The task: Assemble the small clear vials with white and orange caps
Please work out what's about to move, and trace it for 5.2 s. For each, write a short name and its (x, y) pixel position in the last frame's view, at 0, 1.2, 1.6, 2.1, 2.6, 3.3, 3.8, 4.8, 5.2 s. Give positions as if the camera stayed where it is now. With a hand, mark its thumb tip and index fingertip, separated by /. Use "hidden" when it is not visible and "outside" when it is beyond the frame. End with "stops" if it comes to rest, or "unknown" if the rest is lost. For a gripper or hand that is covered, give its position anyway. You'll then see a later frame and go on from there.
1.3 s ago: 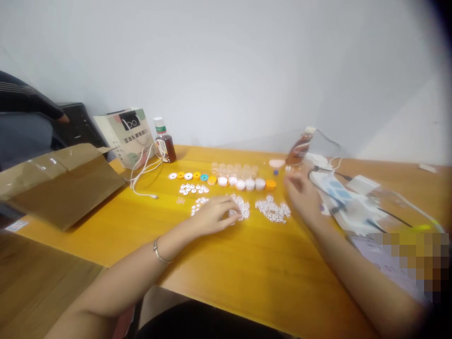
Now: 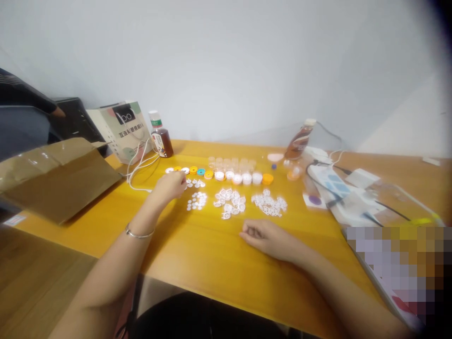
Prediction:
white round cap with centre hole: (169, 170) hidden (167, 171) (234, 226) (229, 225) (229, 225) (229, 225) (231, 229) (232, 229)
left hand: (184, 184)/(184, 186) (180, 169)/(180, 163) (171, 170)/(167, 167) (232, 234)/(243, 227) (228, 214)/(233, 208) (173, 192)/(175, 193) unknown
right hand: (243, 234)/(252, 241) (242, 238)/(250, 241) (242, 237)/(249, 241) (242, 236)/(247, 239) (242, 236)/(248, 240) (243, 236)/(247, 240) (242, 234)/(247, 238) (234, 235)/(231, 229) (234, 235)/(233, 230)

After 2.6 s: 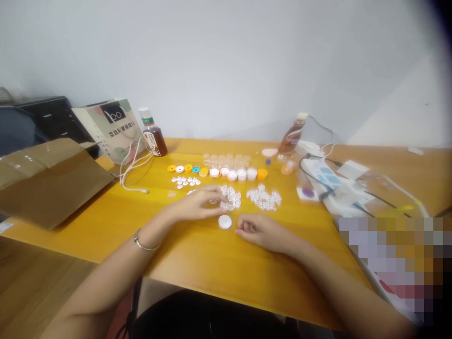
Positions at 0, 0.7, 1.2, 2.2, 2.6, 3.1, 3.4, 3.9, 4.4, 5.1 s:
left hand: (222, 210)/(228, 204) (168, 191)/(170, 192) unknown
right hand: (237, 232)/(243, 235) (238, 231)/(243, 236) (237, 229)/(242, 233) (229, 231)/(227, 225) (230, 231)/(228, 226) (230, 231)/(230, 227) (230, 231)/(230, 227) (230, 231)/(231, 227) (231, 231)/(229, 226) (230, 231)/(227, 225)

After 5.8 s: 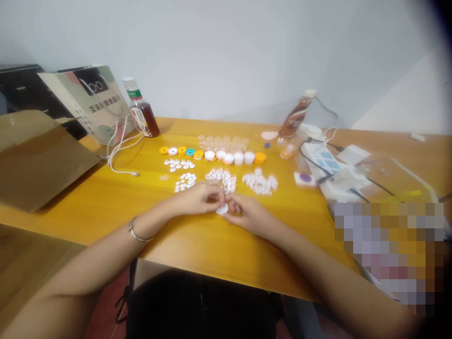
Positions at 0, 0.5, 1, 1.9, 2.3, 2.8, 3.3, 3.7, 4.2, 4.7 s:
left hand: (222, 205)/(222, 206) (221, 200)/(224, 202) (209, 212)/(221, 205) (209, 214)/(224, 207) (209, 214)/(223, 207) (209, 215)/(222, 209) (211, 216)/(222, 209) (192, 190)/(200, 186) (179, 191)/(178, 190) (181, 190)/(178, 190)

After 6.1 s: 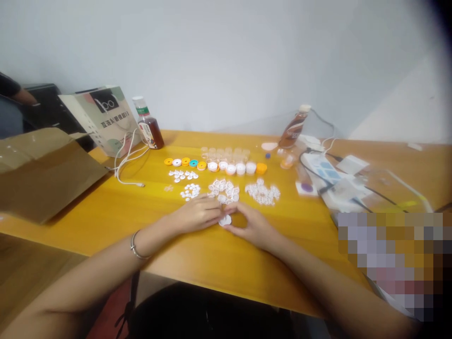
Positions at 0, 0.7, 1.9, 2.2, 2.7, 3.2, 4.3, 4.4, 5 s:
left hand: (220, 218)/(221, 218) (216, 224)/(218, 224) (218, 223)/(224, 223) (217, 226)/(222, 225) (192, 194)/(194, 195) (188, 201)/(188, 201) (217, 224)/(222, 224) (217, 225)/(223, 225) (219, 221)/(225, 222)

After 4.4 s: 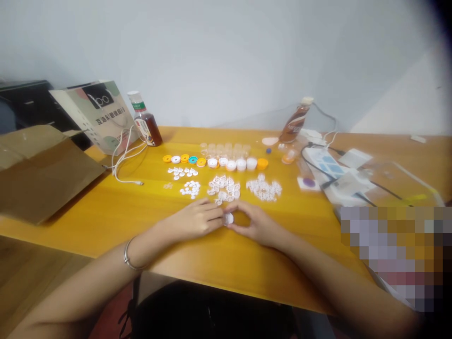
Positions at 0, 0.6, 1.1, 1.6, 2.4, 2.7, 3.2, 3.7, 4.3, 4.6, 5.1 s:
white round cap with centre hole: (228, 218) (227, 218) (226, 216) (227, 216) (230, 206) (231, 206) (232, 207) (233, 208) (237, 197) stops
left hand: (219, 222)/(225, 222) (221, 218)/(227, 219) (218, 210)/(220, 211) (226, 217)/(228, 217) (227, 211)/(226, 208) (226, 210)/(227, 207) (223, 214)/(226, 212) (223, 210)/(227, 204) (234, 197)/(231, 197) (233, 196)/(230, 195) (214, 164)/(214, 164)
right hand: (231, 224)/(227, 214) (230, 224)/(225, 215) (232, 221)/(226, 213) (229, 222)/(227, 208) (233, 205)/(238, 199) (234, 205)/(240, 198) (236, 204)/(242, 198) (236, 205)/(244, 197) (242, 198)/(245, 192) (239, 203)/(242, 190) (240, 201)/(240, 189)

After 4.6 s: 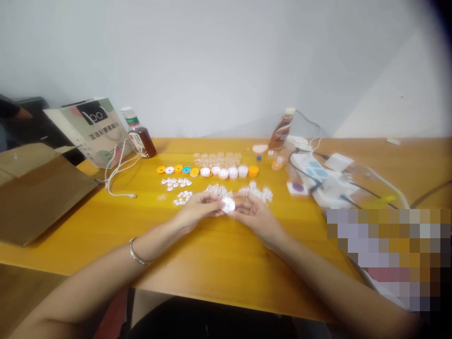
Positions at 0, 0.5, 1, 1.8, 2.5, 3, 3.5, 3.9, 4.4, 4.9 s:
white round cap with centre hole: (228, 204) (229, 203) (230, 202) (228, 204) (231, 201) (231, 202) (232, 205) (233, 202) (232, 209) (231, 214)
orange round cap: hidden hidden (207, 174) (208, 169) (218, 193) (221, 197) (226, 202) (224, 199) (228, 206) (227, 211)
white round cap: (206, 170) (207, 171) (208, 171) (205, 181) stops
left hand: (224, 204)/(222, 204) (205, 174)/(206, 174) (205, 175)/(205, 177) (210, 172)/(205, 173) (212, 195)/(220, 180) (217, 202)/(226, 191) (219, 207)/(232, 197) (218, 204)/(228, 193) (218, 211)/(235, 199) (215, 213)/(234, 204)
right hand: (230, 212)/(233, 198) (231, 209)/(232, 197) (232, 208)/(233, 197) (230, 211)/(230, 198) (231, 210)/(232, 196) (231, 210)/(232, 198) (230, 210)/(231, 201) (232, 209)/(232, 200) (231, 213)/(230, 203) (230, 216)/(226, 206)

